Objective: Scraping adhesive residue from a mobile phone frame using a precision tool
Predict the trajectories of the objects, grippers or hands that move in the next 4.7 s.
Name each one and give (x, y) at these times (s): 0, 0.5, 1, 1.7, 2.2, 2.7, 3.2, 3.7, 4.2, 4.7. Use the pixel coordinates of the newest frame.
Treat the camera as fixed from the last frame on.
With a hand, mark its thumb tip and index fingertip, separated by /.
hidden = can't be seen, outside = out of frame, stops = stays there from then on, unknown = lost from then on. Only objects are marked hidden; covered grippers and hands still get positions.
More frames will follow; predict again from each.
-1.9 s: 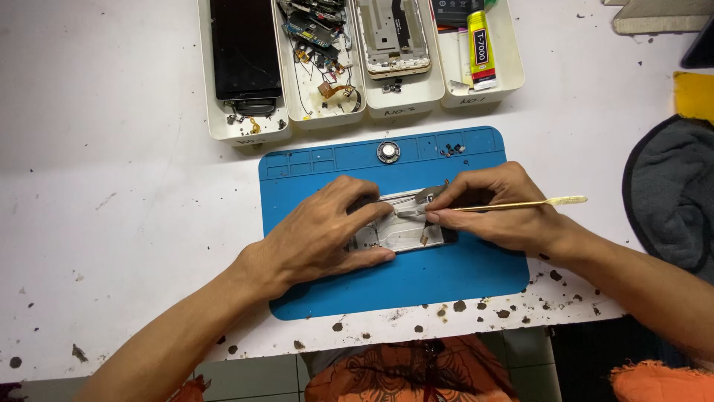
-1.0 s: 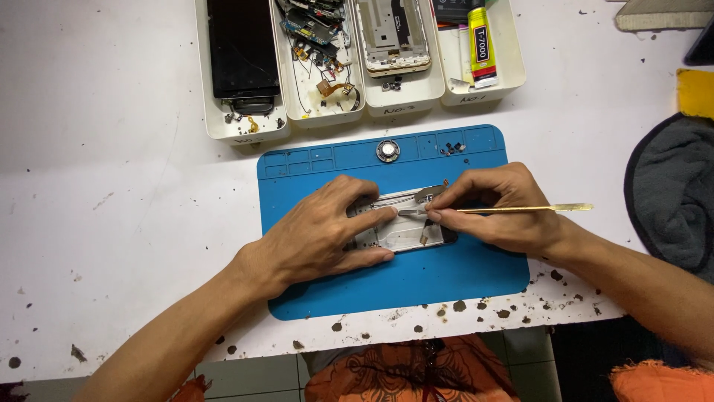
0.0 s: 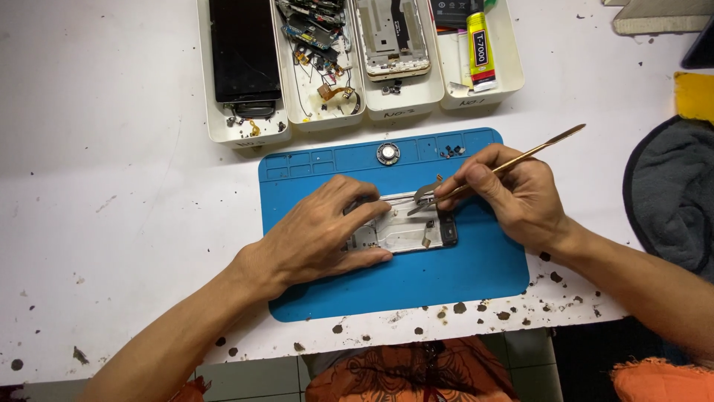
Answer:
gold metal scraping tool: (496, 170) (490, 184) (491, 191) (490, 191) (490, 186) (488, 188) (489, 197) (486, 187) (491, 187) (488, 197)
right hand: (466, 166)/(452, 180) (464, 171)/(446, 200) (472, 176)/(436, 200) (466, 179)/(438, 195) (459, 189)/(441, 197) (454, 192)/(441, 202) (457, 200)/(441, 209) (453, 188)/(438, 197) (460, 192)/(443, 204) (452, 198)/(440, 209)

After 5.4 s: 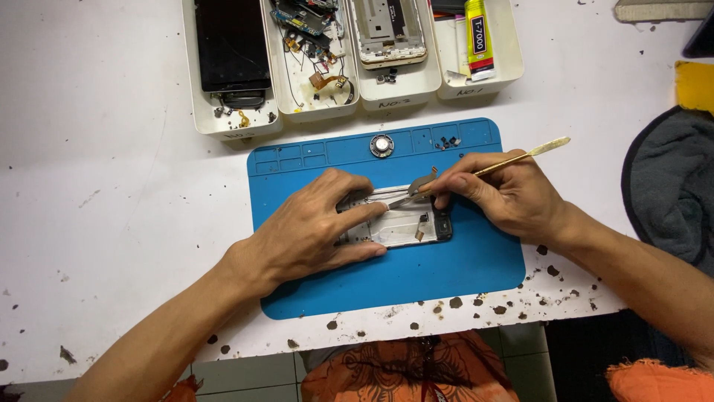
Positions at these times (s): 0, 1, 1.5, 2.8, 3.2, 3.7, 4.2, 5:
gold metal scraping tool: (480, 173) (479, 165) (477, 169) (475, 159) (466, 157) (477, 163) (481, 175) (481, 166)
right hand: (446, 176)/(427, 187) (455, 164)/(436, 182) (447, 172)/(429, 187) (449, 161)/(433, 174) (443, 158)/(428, 172) (451, 164)/(436, 173) (444, 182)/(434, 190) (453, 168)/(439, 179)

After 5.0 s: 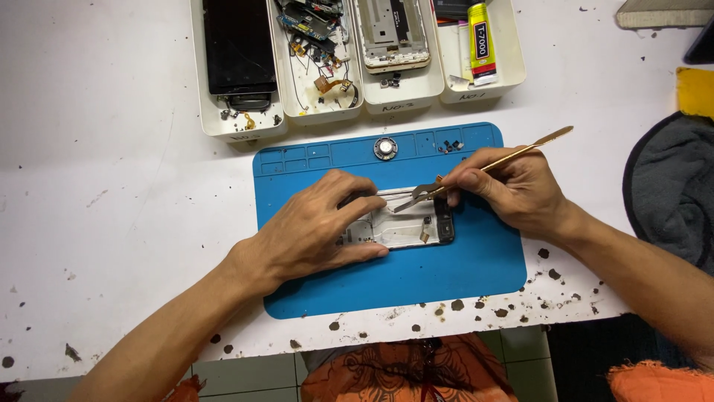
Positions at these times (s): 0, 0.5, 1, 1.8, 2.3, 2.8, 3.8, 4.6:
gold metal scraping tool: (483, 170) (500, 160) (485, 172) (499, 153) (495, 149) (498, 148) stops
left hand: (385, 246)/(383, 204) (386, 239)/(386, 195) (389, 218)/(391, 216) (315, 161)/(323, 161) (237, 173)/(233, 164) (222, 165)/(238, 143) (245, 188)/(253, 178) (267, 210)/(270, 196)
right hand: (455, 172)/(442, 182) (483, 157)/(461, 172) (465, 175)/(445, 185) (481, 147)/(459, 158) (479, 151)/(457, 156) (479, 150)/(457, 156) (477, 151)/(458, 157) (481, 148)/(463, 154)

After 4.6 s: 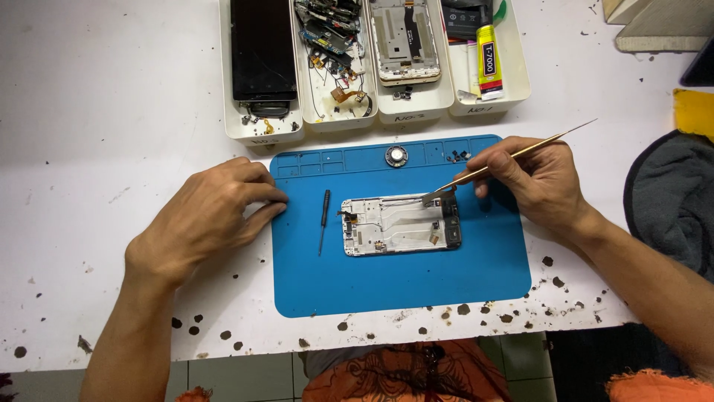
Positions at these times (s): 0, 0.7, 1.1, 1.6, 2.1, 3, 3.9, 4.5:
left hand: (281, 212)/(284, 199) (267, 198)/(242, 205) (255, 199)/(263, 189) (248, 196)/(262, 179) (246, 180)/(246, 169) (249, 149)/(235, 134) (261, 144)/(239, 137) (256, 150)/(244, 137)

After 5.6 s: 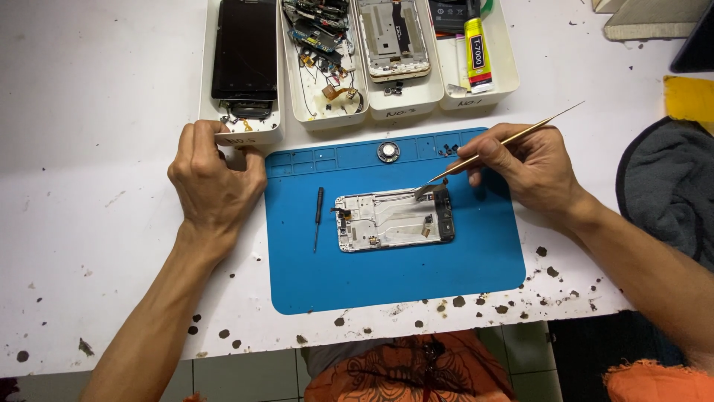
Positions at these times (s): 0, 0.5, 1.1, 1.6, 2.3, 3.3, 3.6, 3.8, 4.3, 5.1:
small lump of adhesive residue: hidden (239, 159) (242, 155) (224, 168) hidden hidden hidden (221, 178) hidden hidden
left hand: (239, 150)/(229, 136) (242, 163)/(239, 142) (246, 157)/(240, 144) (233, 179)/(237, 147) (251, 199)/(260, 179) (247, 192)/(248, 187) (237, 181)/(240, 172) (233, 184)/(237, 181) (241, 188)/(234, 175) (224, 175)/(233, 173)

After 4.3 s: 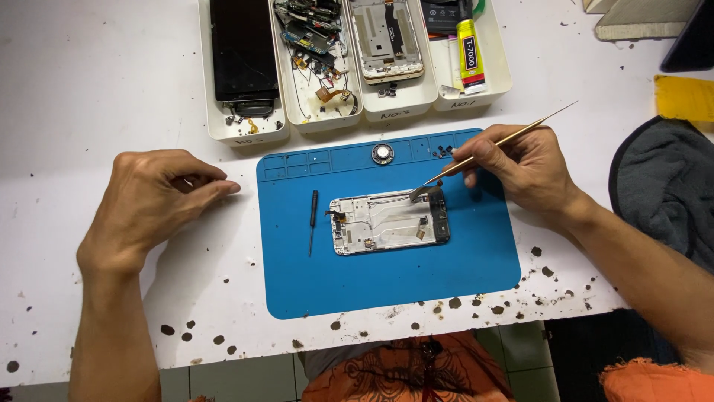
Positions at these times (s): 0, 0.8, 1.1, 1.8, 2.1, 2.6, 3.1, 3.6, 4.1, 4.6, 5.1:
gold metal scraping tool: (494, 146) (498, 144) (499, 141) (495, 147) (497, 148) (496, 146) (496, 146) (493, 145) (493, 147) (490, 151) (476, 166)
left hand: (233, 191)/(226, 178) (216, 178)/(224, 176) (224, 199)/(210, 170) (210, 226)/(223, 197) (215, 231)/(218, 218) (203, 224)/(208, 199) (205, 220)/(217, 193) (204, 190)/(234, 166) (258, 207)/(266, 189) (253, 204)/(244, 197) (379, 280)/(389, 232)
right hand: (472, 147)/(454, 158) (476, 145)/(457, 155) (487, 139)/(467, 147) (479, 146)/(459, 153) (478, 146)/(459, 155) (478, 146)/(459, 153) (474, 146)/(457, 155) (473, 146)/(456, 155) (472, 147)/(455, 156) (480, 144)/(460, 152) (458, 171)/(442, 176)

